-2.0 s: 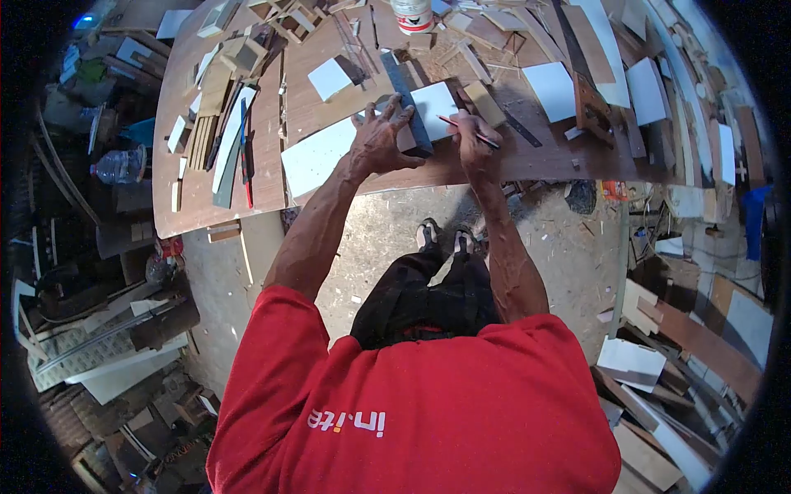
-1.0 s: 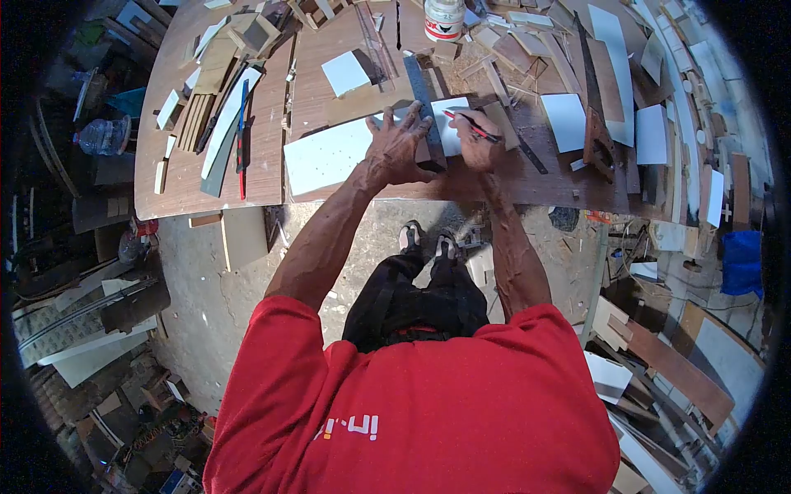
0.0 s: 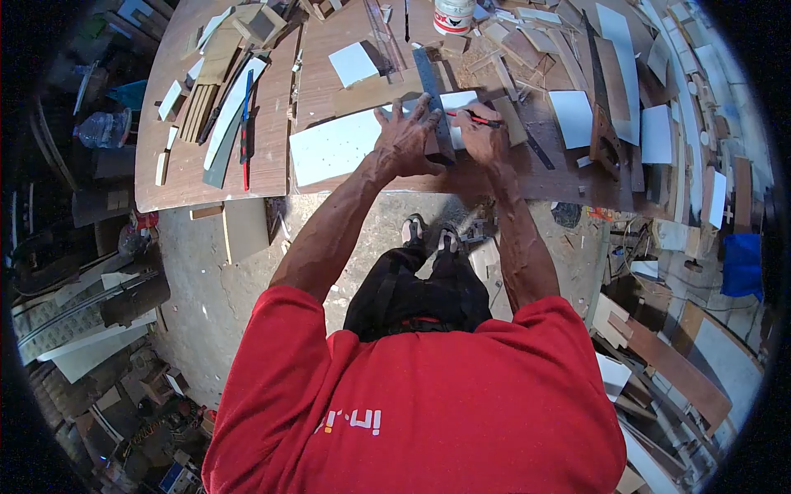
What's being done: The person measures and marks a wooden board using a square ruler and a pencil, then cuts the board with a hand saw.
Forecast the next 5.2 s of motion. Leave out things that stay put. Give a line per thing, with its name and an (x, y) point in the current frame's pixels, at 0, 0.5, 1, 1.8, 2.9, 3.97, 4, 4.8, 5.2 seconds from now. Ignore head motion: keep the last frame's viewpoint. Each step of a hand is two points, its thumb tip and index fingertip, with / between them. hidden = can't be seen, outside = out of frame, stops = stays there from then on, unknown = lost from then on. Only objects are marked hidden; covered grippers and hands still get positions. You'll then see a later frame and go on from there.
try square with dark handle: (433, 109) (436, 108) (435, 108) (433, 107) (434, 108) (386, 100) (379, 95) (322, 65) (323, 63)
red pencil: (473, 119) (493, 173) (480, 153) (468, 108) (488, 161) (508, 222) (509, 223) (461, 179) (413, 128)
left hand: (436, 172)/(438, 112) (440, 174)/(440, 113) (438, 173)/(439, 113) (436, 172)/(438, 112) (439, 174)/(438, 112) (384, 158)/(383, 140) (378, 155)/(375, 137) (319, 104)/(318, 89) (381, 174)/(376, 112)
right hand: (463, 112)/(465, 117) (484, 161)/(479, 156) (469, 143)/(465, 140) (450, 101)/(456, 106) (468, 151)/(471, 159) (498, 211)/(492, 205) (498, 211)/(492, 205) (450, 179)/(453, 200) (402, 129)/(406, 147)

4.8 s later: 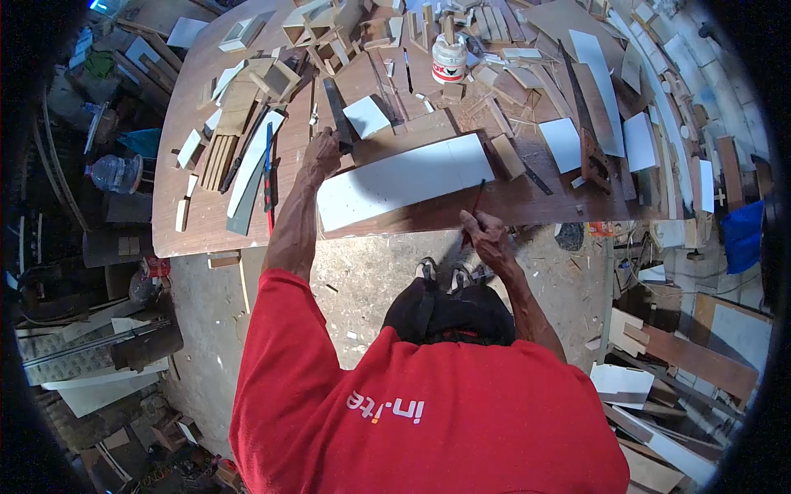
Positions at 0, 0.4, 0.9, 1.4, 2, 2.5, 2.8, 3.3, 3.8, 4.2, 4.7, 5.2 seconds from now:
red pencil: (473, 212) (429, 171) (432, 218) (458, 222) (453, 209) (523, 216) (543, 215) (536, 184) (386, 139) (347, 134) (332, 153) (332, 154)
long white board: (405, 180) (404, 180) (423, 169) (439, 171) (440, 181) (434, 173) (432, 164) (433, 171) (428, 187) stops
left hand: (338, 155)/(336, 141) (402, 216)/(393, 160) (407, 201)/(405, 157) (426, 205)/(433, 151) (428, 217)/(432, 162) (427, 204)/(420, 148) (434, 203)/(405, 147) (437, 206)/(405, 156) (433, 219)/(409, 163) (442, 220)/(413, 168) stops
right hand: (464, 213)/(468, 232) (421, 172)/(425, 188) (424, 230)/(439, 241) (451, 231)/(458, 247) (446, 219)/(450, 231) (519, 202)/(509, 213) (535, 210)/(528, 220) (531, 185)/(525, 199) (400, 145)/(400, 142) (357, 137)/(362, 138) (346, 156)/(353, 153) (366, 130)/(361, 121)

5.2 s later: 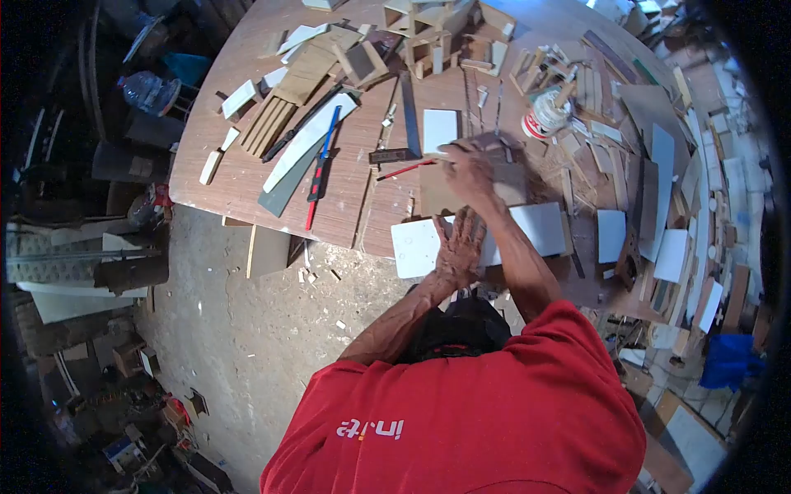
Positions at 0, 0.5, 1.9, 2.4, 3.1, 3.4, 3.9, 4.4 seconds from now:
long white board: (480, 240) (482, 229) (484, 221) stops
hand saw with wooden handle: (635, 215) (635, 215) (630, 232) (641, 228) (587, 301) (587, 317) (599, 312) (608, 313)
narrow scrap wood strip: (567, 190) (567, 190) (567, 190) (567, 190) (567, 190) (567, 190) (572, 197) (569, 174)
left hand: (482, 271)/(480, 221) (468, 263)/(486, 210) (471, 256)/(489, 204) (481, 258)/(492, 201) (498, 257)/(510, 203) (532, 222)/(528, 197) (563, 194)/(578, 182) (562, 193)/(560, 180)
right hand: (449, 165)/(447, 152) (586, 282)/(589, 276) (613, 281)/(630, 272) (635, 271)/(639, 272) (578, 372)/(573, 376) (572, 381)/(567, 387) (577, 372)/(571, 384) (586, 367)/(580, 376)

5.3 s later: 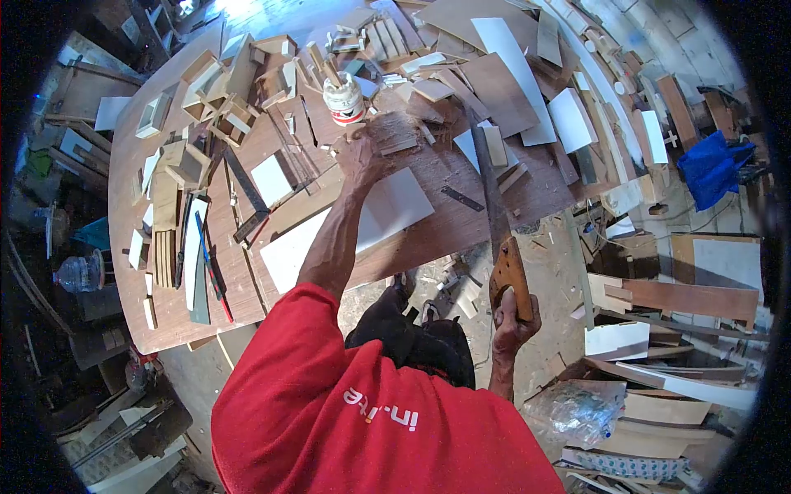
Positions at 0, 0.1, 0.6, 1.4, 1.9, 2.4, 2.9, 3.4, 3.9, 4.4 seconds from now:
hand saw with wooden handle: (498, 222) (496, 222) (466, 232) (469, 263) (453, 277) (459, 273) (457, 278) (459, 286) (456, 286) (446, 281)
left hand: (381, 153)/(371, 140) (390, 152)/(382, 140) (363, 176)/(351, 157) (389, 240)/(365, 193) (392, 240)/(371, 185) (381, 182)/(348, 160) (404, 233)/(371, 193) (390, 251)/(369, 202) (396, 249)/(377, 201) (390, 236)/(369, 202)
right hand: (510, 292)/(511, 304) (509, 291)/(512, 304) (494, 299)/(499, 312) (497, 328)/(503, 335) (483, 337)/(489, 345) (491, 335)/(498, 345) (488, 343)/(492, 346) (486, 346)/(491, 353) (482, 346)/(487, 347) (474, 341)/(479, 339)

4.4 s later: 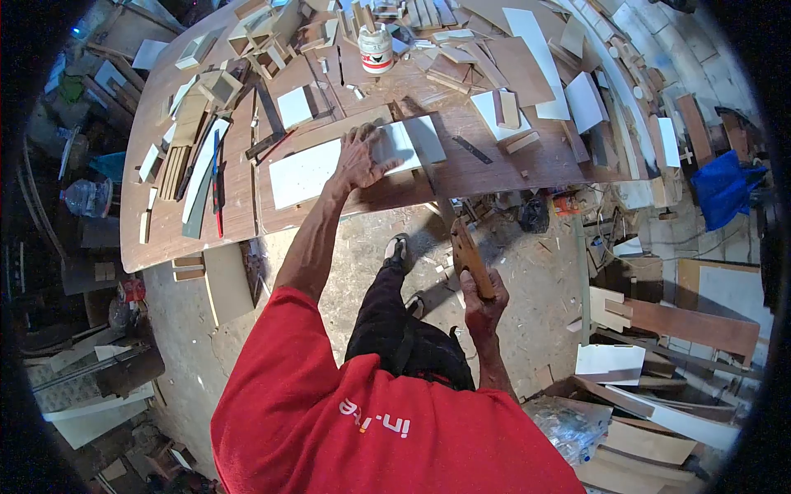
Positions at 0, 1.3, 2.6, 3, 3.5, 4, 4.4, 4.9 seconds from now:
left hand: (395, 164)/(381, 129) (394, 134)/(390, 122) stops
right hand: (466, 276)/(472, 277) (452, 287)/(464, 265) (456, 275)/(465, 247) (463, 279)/(471, 250) (461, 281)/(469, 255) (458, 274)/(465, 247) (463, 286)/(469, 257) (457, 274)/(466, 245)

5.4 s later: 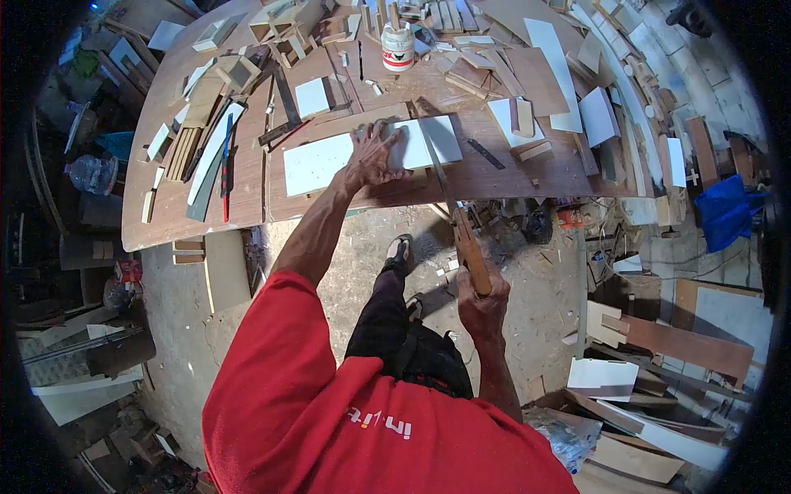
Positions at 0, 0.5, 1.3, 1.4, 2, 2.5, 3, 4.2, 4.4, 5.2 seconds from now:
hand saw with wooden handle: (451, 201) (452, 197) (455, 205) (453, 197) (454, 206) (454, 206) (453, 199) (457, 220) (454, 209) (456, 209)
left hand: (406, 180)/(398, 128) (409, 144)/(402, 121) (407, 150)/(402, 119) stops
right hand: (465, 271)/(475, 246) (468, 271)/(477, 240) (470, 279)/(481, 249) (469, 274)/(480, 244) (470, 283)/(480, 252) (473, 284)/(482, 255) (469, 279)/(477, 250) (476, 293)/(485, 262) (474, 289)/(482, 259) (474, 284)/(480, 255)

